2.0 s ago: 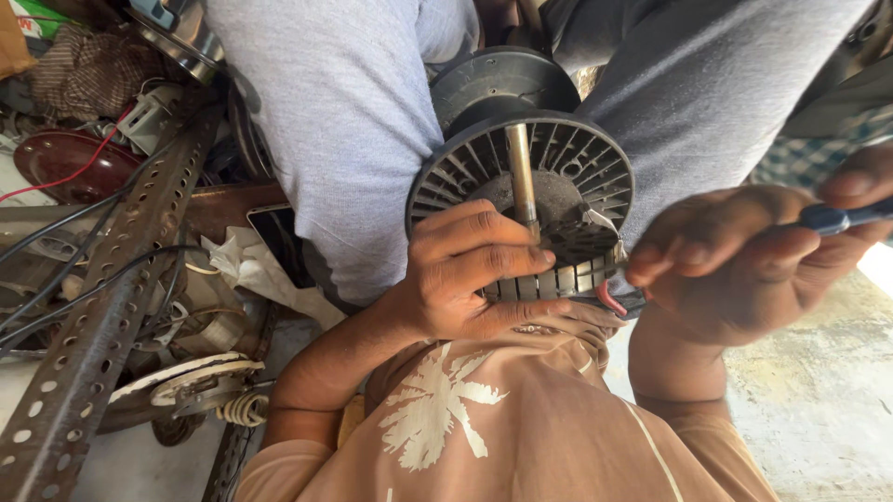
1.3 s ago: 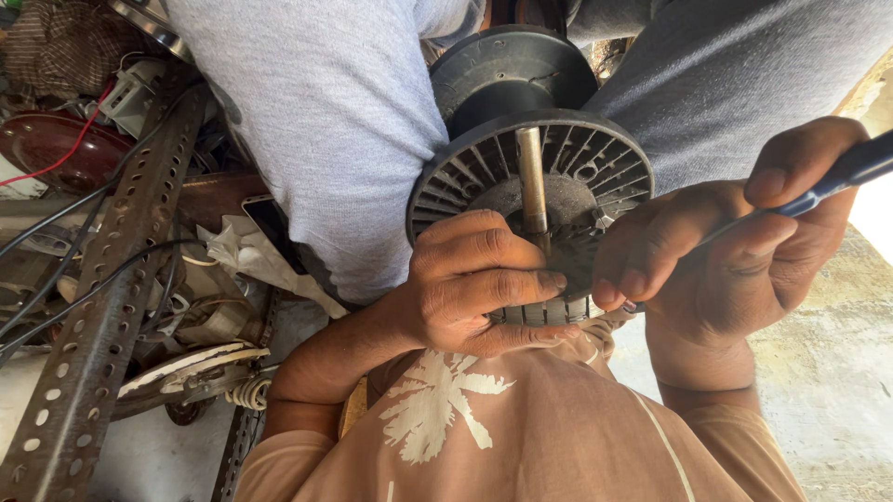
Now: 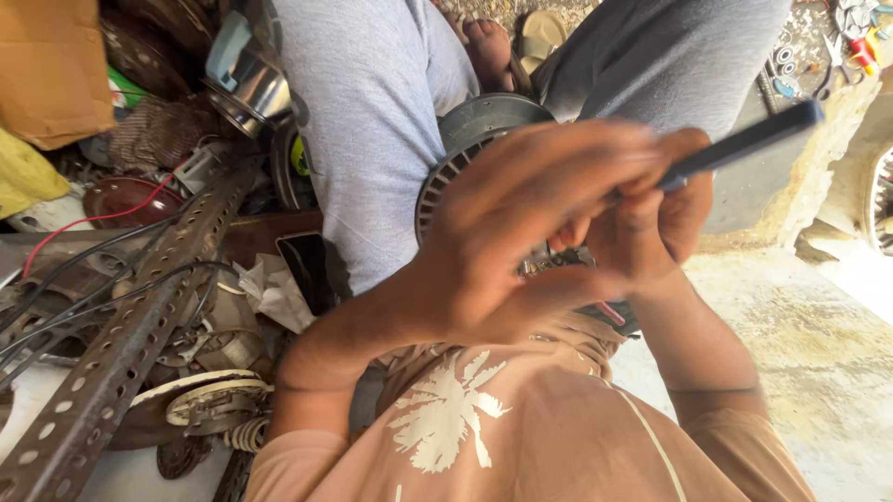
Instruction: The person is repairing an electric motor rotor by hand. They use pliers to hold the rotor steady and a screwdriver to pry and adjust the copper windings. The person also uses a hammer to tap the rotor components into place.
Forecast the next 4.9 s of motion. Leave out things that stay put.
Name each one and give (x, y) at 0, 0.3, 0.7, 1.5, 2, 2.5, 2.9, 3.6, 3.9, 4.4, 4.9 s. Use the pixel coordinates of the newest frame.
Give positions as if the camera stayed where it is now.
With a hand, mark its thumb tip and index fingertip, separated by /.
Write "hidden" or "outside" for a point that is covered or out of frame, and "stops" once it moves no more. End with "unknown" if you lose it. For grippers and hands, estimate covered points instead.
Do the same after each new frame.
blue-handled screwdriver: (677, 174) (683, 166) (676, 157) (677, 181) (676, 212) (668, 197) (665, 196) (667, 188) (674, 186) (684, 195) (666, 210)
red-handled pliers: (603, 307) (603, 307) (603, 307) (603, 307) (594, 261) (593, 262) (592, 262) (593, 260) (593, 260) (592, 257) (856, 278)
left hand: (611, 282)/(602, 159) (714, 202)/(724, 118) (708, 192)/(706, 147) (695, 213)/(668, 177) (696, 251)/(690, 187) (681, 235)/(688, 169) (679, 232)/(686, 167) (681, 231)/(685, 161) (685, 230)/(695, 159) (689, 235)/(693, 168) (684, 243)/(684, 185)
right hand: (650, 194)/(639, 166) (626, 187)/(620, 180) (628, 179)/(608, 182) (642, 255)/(654, 222) (581, 303)/(618, 237) (581, 305)/(616, 242) (579, 305)/(614, 243) (580, 304)/(614, 243) (580, 305)/(614, 243) (585, 306)/(615, 245) (790, 355)/(882, 227)

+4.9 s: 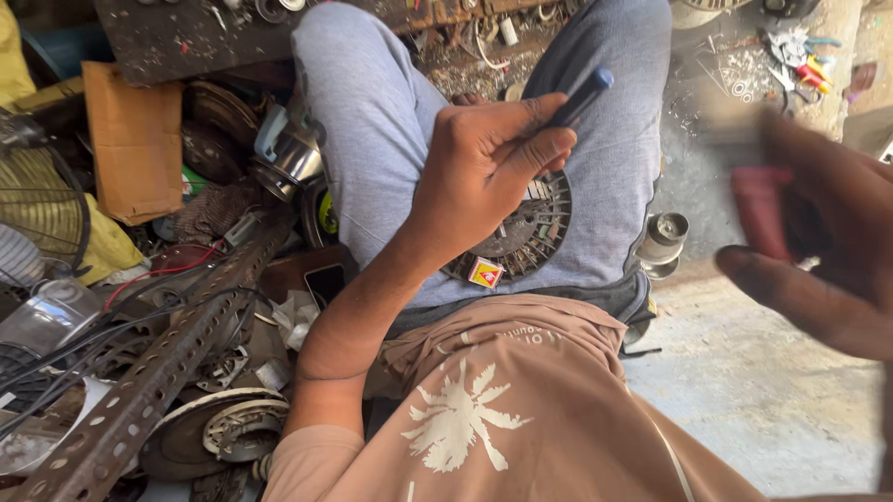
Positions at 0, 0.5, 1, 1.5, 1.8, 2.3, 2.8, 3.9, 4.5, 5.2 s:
blue-handled screwdriver: (561, 119) (563, 119) (560, 119) (542, 129) (526, 139) (498, 162) (506, 170) (535, 214) (502, 200) (518, 147)
red-handled pliers: (754, 174) (739, 117) (703, 119) (689, 106) (706, 102) (606, 183) (655, 166) (565, 223) stops
slotted motor rotor with shaft: (519, 230) (519, 230) (519, 230) (519, 230) (519, 230) (519, 230) (519, 230) (500, 200) (499, 214) (494, 221)
left hand: (575, 136)/(573, 103) (574, 142)/(574, 106) (568, 144)/(563, 110) (552, 152)/(553, 117) (536, 160)/(542, 130) (509, 178)/(513, 150) (515, 184)/(518, 153) (526, 221)/(493, 154) (518, 233)/(474, 186) (511, 235)/(463, 201)
right hand: (723, 255)/(756, 127) (736, 215)/(750, 77) (718, 223)/(737, 83) (708, 218)/(710, 81) (677, 251)/(667, 97) (651, 269)/(631, 123) (652, 267)/(619, 140) (552, 233)/(555, 191) (524, 243)/(535, 230) (677, 113)/(644, 133)

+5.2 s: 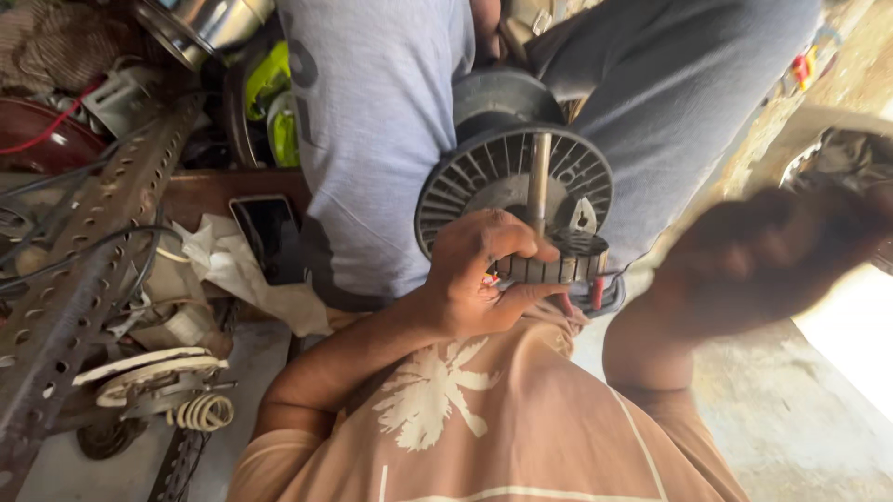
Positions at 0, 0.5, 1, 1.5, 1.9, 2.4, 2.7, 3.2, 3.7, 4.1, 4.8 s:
blue-handled screwdriver: (615, 195) (623, 138) (592, 131) (578, 141) (585, 145) (581, 134) (579, 133) (593, 135) (636, 169) (717, 271) (735, 278)
slotted motor rotor with shaft: (544, 257) (547, 245) (543, 233) (542, 238) (542, 239) (543, 244) (545, 242) (543, 240) (546, 241) (540, 245) (516, 229)
left hand: (565, 287)/(530, 247) (560, 288)/(531, 231) (557, 288)/(536, 236) (559, 297)/(544, 242) (561, 295)/(540, 242) (561, 301)/(541, 248) (562, 300)/(543, 248) (561, 289)/(542, 254) (550, 273)/(529, 253) (553, 280)/(513, 273) (538, 282)/(511, 239)
right hand: (801, 213)/(750, 214) (666, 81)/(623, 99) (613, 71)/(581, 97) (595, 86)/(572, 112) (604, 89)/(581, 111) (598, 78)/(575, 101) (596, 78)/(576, 106) (618, 80)/(588, 98) (696, 109)/(661, 112) (788, 224)/(720, 223) (788, 305)/(754, 259)

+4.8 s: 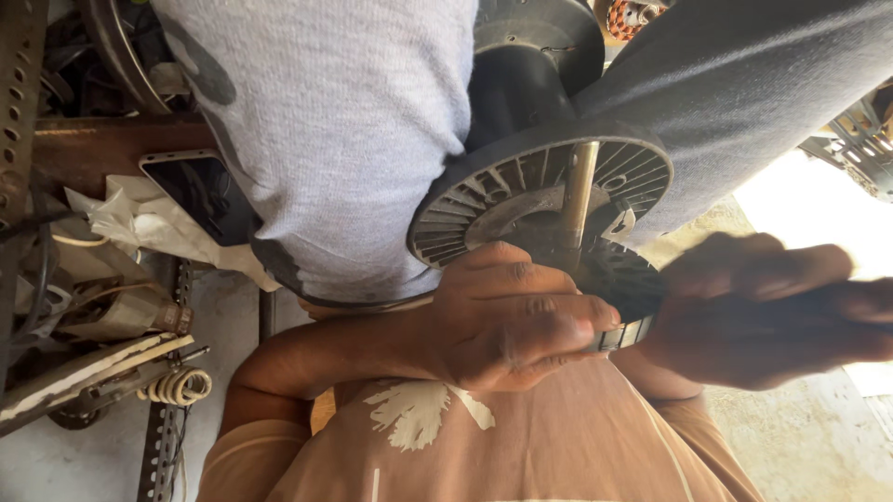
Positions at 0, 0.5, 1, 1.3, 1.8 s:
blue-handled screwdriver: (823, 307) (717, 175) (686, 242) stops
red-handled pliers: (619, 226) (619, 226) (628, 236) (646, 345) outside
slotted motor rotor with shaft: (579, 289) (616, 347) (666, 429) outside outside
left hand: (599, 350)/(581, 327) (624, 357)/(587, 357) (603, 444)/(613, 372) outside outside
right hand: (885, 353)/(873, 310) (671, 218)/(725, 201) (611, 335)/(631, 324) (698, 495)/(722, 482) outside

